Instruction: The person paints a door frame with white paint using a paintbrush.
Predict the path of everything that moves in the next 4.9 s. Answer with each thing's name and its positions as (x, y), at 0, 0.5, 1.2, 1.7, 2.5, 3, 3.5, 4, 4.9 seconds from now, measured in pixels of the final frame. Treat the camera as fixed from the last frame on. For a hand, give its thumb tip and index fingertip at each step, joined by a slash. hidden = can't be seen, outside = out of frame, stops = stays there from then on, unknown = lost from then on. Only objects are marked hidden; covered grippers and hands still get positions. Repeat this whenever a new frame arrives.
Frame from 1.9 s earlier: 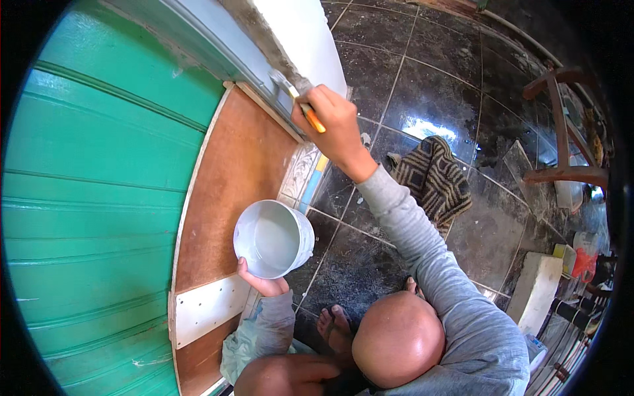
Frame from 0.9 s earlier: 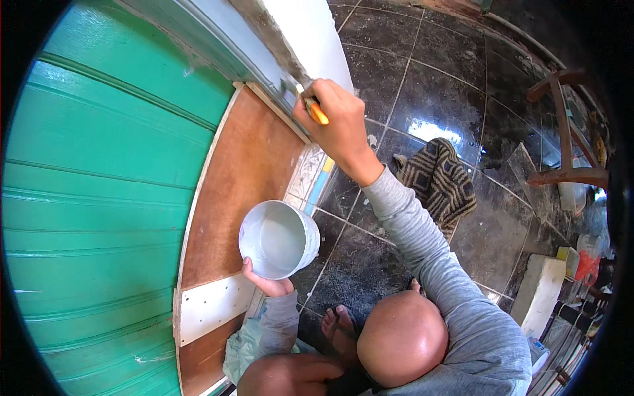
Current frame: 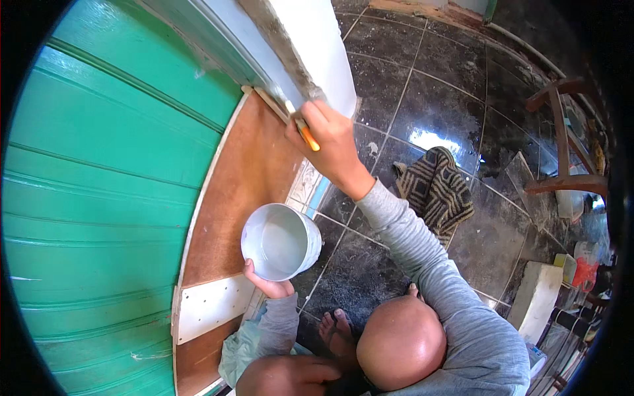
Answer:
orange-handled paintbrush: (296, 119) (285, 85) (327, 232) (364, 196) (374, 203) (385, 183) (311, 99) (311, 124) (329, 162)
white plastic paint bucket: (280, 243) (277, 240) (323, 236) (312, 226) (302, 223) (296, 223) (287, 231) stops
left hand: (244, 262)/(251, 241) (242, 261)/(249, 239) (286, 250)/(291, 230) (276, 245)/(277, 223) (270, 243)/(272, 225) (259, 246)/(267, 226) (252, 253)/(258, 234) stops
right hand: (298, 126)/(309, 126) (278, 84)/(289, 78) (332, 235)/(331, 225) (367, 188)/(375, 186) (378, 195)/(387, 196) (395, 174)/(399, 176) (312, 100)/(322, 97) (311, 130)/(316, 129) (326, 165)/(328, 164)

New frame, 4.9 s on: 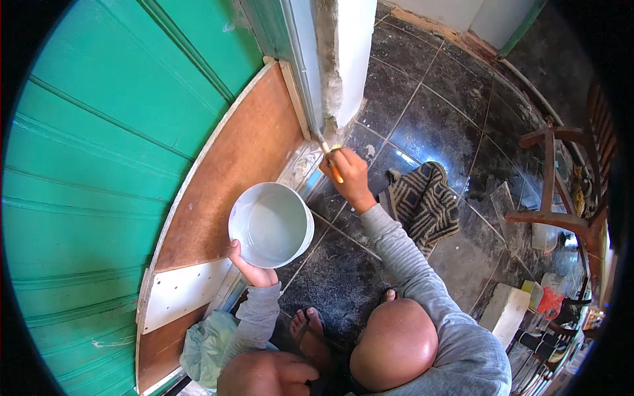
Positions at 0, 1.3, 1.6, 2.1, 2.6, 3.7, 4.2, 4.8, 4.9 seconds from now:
orange-handled paintbrush: (329, 156) (327, 154) (320, 69) (342, 13) outside outside hidden hidden hidden
white plastic paint bucket: (270, 225) (269, 227) (267, 225) (273, 222) (274, 219) (282, 212) (285, 201) (288, 202) (293, 197)
left hand: (230, 241)/(241, 221) (228, 244)/(238, 222) (227, 243)/(238, 222) (231, 240)/(243, 220) (234, 235)/(248, 218) (244, 226)/(259, 213) (252, 216)/(257, 201) (254, 218)/(259, 204) (260, 212)/(266, 198)
right hand: (325, 160)/(328, 158) (323, 157)/(331, 157) (312, 68)/(331, 70) (337, 13)/(355, 14) outside outside unknown

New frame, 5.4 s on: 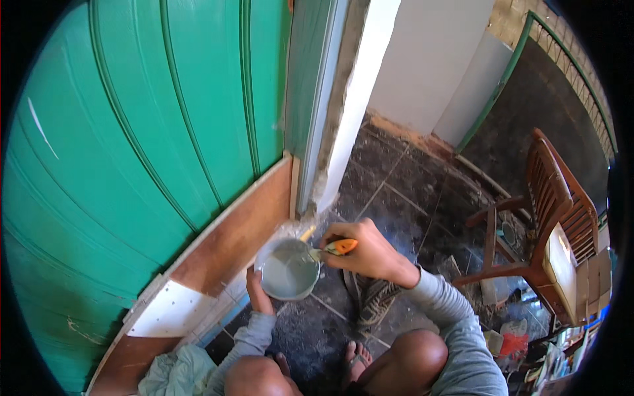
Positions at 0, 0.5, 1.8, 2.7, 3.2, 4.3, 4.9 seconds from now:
orange-handled paintbrush: (329, 250) (332, 253) (361, 252) (362, 262) (362, 256) (364, 255) (365, 190)
white plastic paint bucket: (287, 269) (299, 270) (293, 264) (293, 265) (292, 260) (291, 257) (275, 258)
left hand: (254, 272)/(256, 257) (265, 270)/(272, 261) (258, 264)/(266, 254) (257, 265)/(266, 254) (259, 259)/(267, 249) (258, 256)/(267, 249) (241, 260)/(250, 251)
right hand: (326, 253)/(327, 244) (330, 259)/(327, 250) (375, 243)/(372, 247) (370, 256)/(371, 257) (370, 251)/(370, 253) (371, 251)/(375, 254) (374, 189)/(373, 193)

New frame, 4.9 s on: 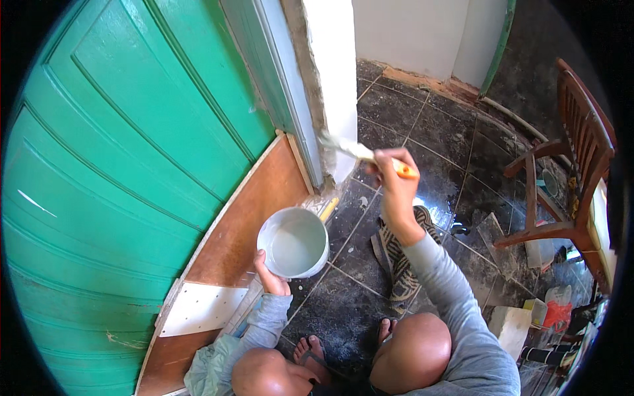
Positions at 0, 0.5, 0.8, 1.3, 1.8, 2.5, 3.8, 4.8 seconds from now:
orange-handled paintbrush: (369, 155) (332, 187) (319, 161) (323, 192) (332, 205) (328, 108) (313, 127) (330, 181)
white plastic paint bucket: (293, 243) (287, 254) (285, 256) (284, 257) (287, 255) (278, 254) stops
left hand: (256, 251)/(268, 239) (252, 262)/(263, 249) (249, 264)/(260, 252) (247, 263)/(258, 251) (249, 261)/(260, 249) (243, 260)/(253, 247) stops
right hand: (379, 153)/(379, 158) (333, 190)/(335, 186) (319, 172)/(324, 170) (321, 198)/(327, 195) (330, 208)/(334, 207) (327, 116)/(337, 115) (316, 139)/(324, 136) (325, 181)/(331, 179)

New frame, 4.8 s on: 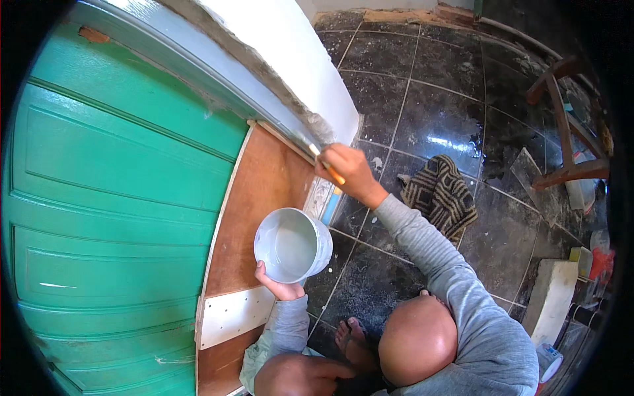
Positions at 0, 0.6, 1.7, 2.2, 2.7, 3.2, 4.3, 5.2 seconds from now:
orange-handled paintbrush: (321, 158) (297, 124) (310, 155) (333, 175) (327, 174) (303, 142) (313, 209) (334, 108)
white plastic paint bucket: (292, 246) (293, 244) hidden hidden (288, 250) (290, 244) (322, 213) (295, 188)
right hand: (315, 159)/(321, 155) (307, 132)/(313, 131) (316, 167)/(324, 163) (331, 184)/(337, 181) (327, 181)/(331, 177) (300, 141)/(308, 139) (321, 214)/(315, 200) (339, 90)/(347, 90)

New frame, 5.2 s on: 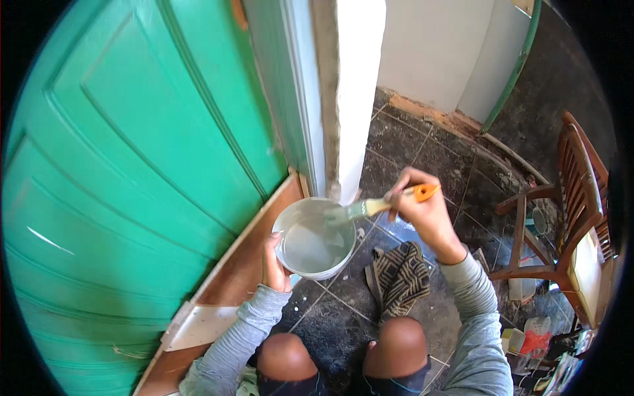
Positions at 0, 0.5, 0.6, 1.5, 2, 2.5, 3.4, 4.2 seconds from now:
orange-handled paintbrush: (382, 204) (405, 198) (404, 194) (399, 192) (387, 194) (385, 194) (388, 195) (352, 92)
white plastic paint bucket: (313, 239) (304, 208) (303, 205) (309, 206) (292, 204) (289, 203) (284, 200) (267, 206)
left hand: (272, 234)/(287, 224) (249, 209)/(269, 199) (249, 207)/(268, 199) (263, 209)/(274, 201) (245, 209)/(261, 201) (241, 210)/(258, 201) (236, 208)/(253, 199) (219, 215)/(236, 204)
right hand: (391, 194)/(394, 196) (419, 198)/(415, 198) (421, 192)/(414, 192) (403, 187)/(409, 186) (390, 187)/(399, 193) (390, 189)/(398, 196) (394, 188)/(402, 194) (356, 87)/(360, 98)

